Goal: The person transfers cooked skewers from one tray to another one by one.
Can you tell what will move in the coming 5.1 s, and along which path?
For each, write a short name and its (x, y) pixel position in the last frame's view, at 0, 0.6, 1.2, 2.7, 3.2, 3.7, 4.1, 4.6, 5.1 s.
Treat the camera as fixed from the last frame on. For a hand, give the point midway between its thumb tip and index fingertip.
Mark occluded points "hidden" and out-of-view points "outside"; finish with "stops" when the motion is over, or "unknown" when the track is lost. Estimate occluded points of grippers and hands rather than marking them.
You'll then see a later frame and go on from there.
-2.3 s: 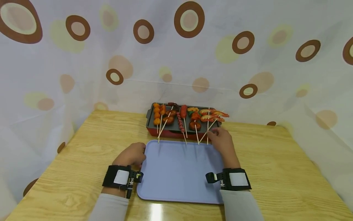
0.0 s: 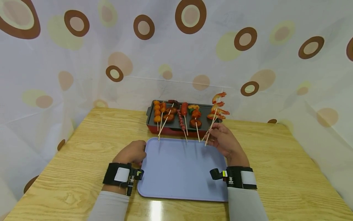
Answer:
shrimp skewer: (217, 106) (215, 103) (220, 105) (223, 137) (220, 153) (216, 159) (215, 159) (212, 159) (212, 159)
right hand: (212, 128) (211, 125) (216, 127) (229, 156) (227, 174) (223, 177) (224, 170) (213, 160) (215, 149)

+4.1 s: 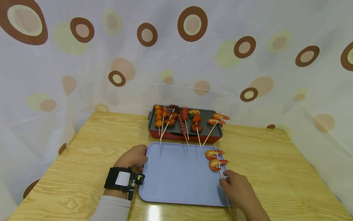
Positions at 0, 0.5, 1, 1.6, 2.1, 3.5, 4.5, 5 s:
right hand: (224, 174) (213, 164) (215, 153) (215, 136) (211, 128) (219, 133) (227, 139) (228, 141)

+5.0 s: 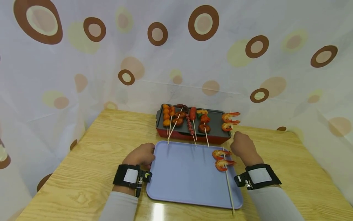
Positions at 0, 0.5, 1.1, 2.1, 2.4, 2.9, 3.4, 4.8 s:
shrimp skewer: (228, 125) (229, 123) (226, 122) (228, 117) (226, 122) (225, 133) (219, 149) (214, 160)
right hand: (237, 142) (238, 140) (234, 141) (231, 139) (230, 141) (230, 150) (227, 165) (223, 174)

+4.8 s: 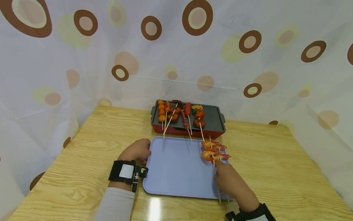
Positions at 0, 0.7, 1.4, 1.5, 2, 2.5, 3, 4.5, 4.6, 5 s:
mixed vegetable and mushroom skewer: (200, 115) (200, 115) (200, 115) (200, 115) (200, 115) (200, 115) (200, 115) (203, 112) stops
right hand: (218, 168) (215, 160) (211, 153) (211, 150) (207, 132) (205, 127) (206, 129) (204, 136) stops

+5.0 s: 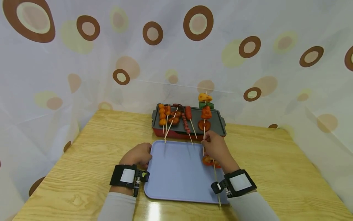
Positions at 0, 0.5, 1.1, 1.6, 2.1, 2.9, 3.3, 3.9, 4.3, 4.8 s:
mixed vegetable and mushroom skewer: (206, 114) (211, 113) (213, 115) (212, 120) (215, 127) (212, 141) (210, 149) (206, 155) (204, 156) (204, 158)
right hand: (207, 139) (209, 138) (209, 139) (211, 145) (213, 154) (215, 170) (214, 177) (212, 183) stops

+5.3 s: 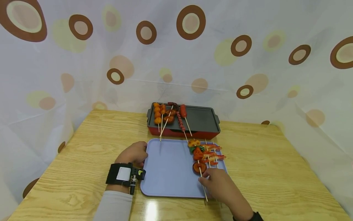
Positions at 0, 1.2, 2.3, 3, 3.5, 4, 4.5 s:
red sausage skewer: (183, 112) (183, 112) (183, 112) (183, 111) (184, 112) (183, 111) (187, 104)
right hand: (203, 178) (204, 146) (192, 125) (191, 126) (191, 124) (194, 123) (193, 122)

